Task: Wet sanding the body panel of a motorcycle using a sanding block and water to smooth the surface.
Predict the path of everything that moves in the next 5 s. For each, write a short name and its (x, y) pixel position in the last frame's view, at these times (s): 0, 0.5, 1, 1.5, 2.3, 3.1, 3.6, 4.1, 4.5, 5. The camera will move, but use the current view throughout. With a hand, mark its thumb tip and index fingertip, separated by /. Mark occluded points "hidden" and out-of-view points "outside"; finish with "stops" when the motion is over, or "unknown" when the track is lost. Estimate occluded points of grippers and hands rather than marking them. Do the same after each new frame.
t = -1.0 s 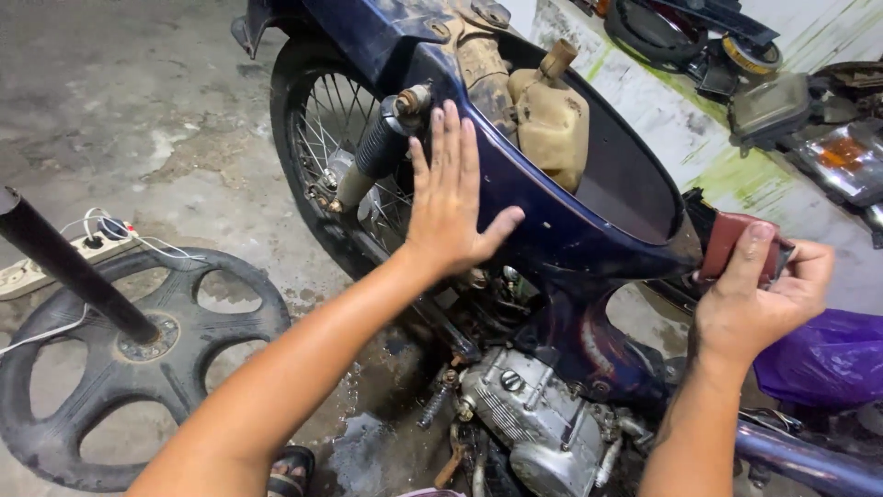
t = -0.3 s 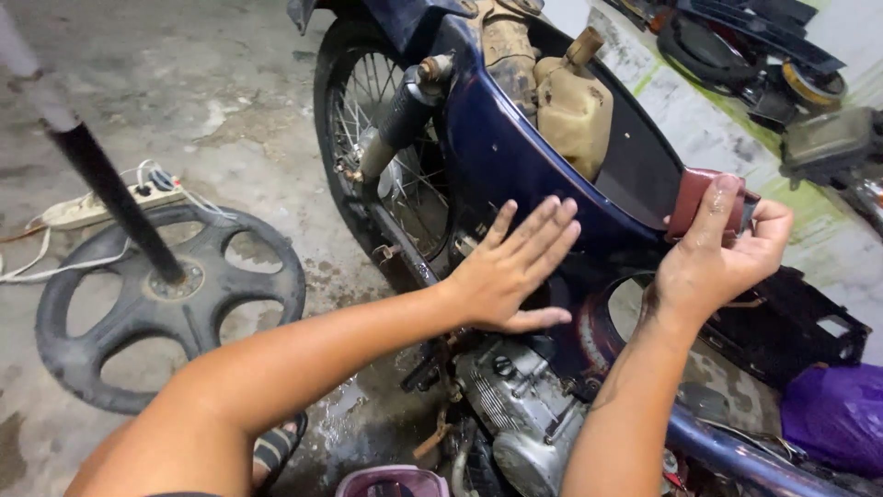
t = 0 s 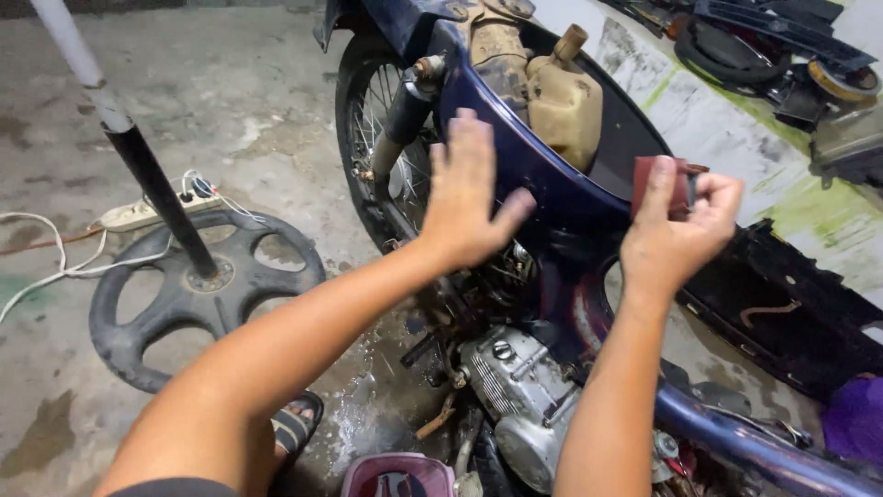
reddish-brown folded sandpaper: (661, 186) (653, 183) (657, 188) (658, 190) (519, 154) (506, 139) (502, 137) (499, 137) (475, 101) (476, 102)
left hand: (527, 200)/(487, 126) (535, 237)/(495, 169) (515, 195)/(475, 138) (523, 230)/(491, 162) (483, 235)/(478, 183) (464, 216)/(454, 172) (468, 212)/(456, 166) (465, 211)/(455, 161) (471, 217)/(457, 160) (475, 218)/(461, 161)
right hand: (670, 161)/(688, 197) (665, 159)/(684, 195) (670, 161)/(687, 199) (668, 166)/(687, 184) (514, 147)/(551, 155) (493, 138)/(528, 83) (490, 134)/(518, 73) (487, 134)/(517, 72) (468, 106)/(496, 45) (462, 98)/(503, 54)

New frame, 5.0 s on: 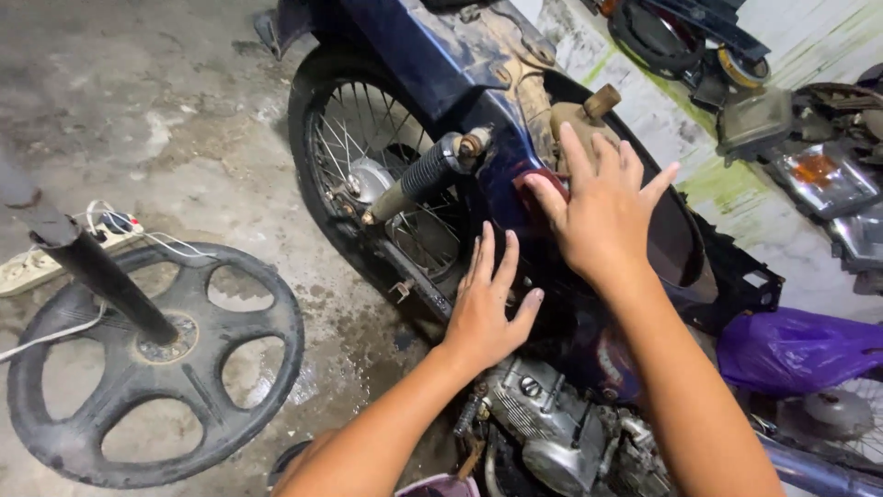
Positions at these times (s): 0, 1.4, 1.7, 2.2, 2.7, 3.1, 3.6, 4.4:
reddish-brown folded sandpaper: (541, 185) (635, 283) (625, 274) (570, 230) (561, 213) (535, 188) (557, 202) (576, 231)
left hand: (538, 297)/(513, 233) (525, 289)/(521, 239) (533, 291)/(523, 240) (527, 288)/(517, 237) (519, 285)/(515, 235) (524, 288)/(518, 235) stops
right hand: (532, 185)/(566, 133) (623, 285)/(653, 228) (609, 269)/(638, 210) (543, 230)/(588, 159) (536, 216)/(591, 144) (511, 190)/(563, 113) (533, 203)/(589, 130) (548, 233)/(612, 163)

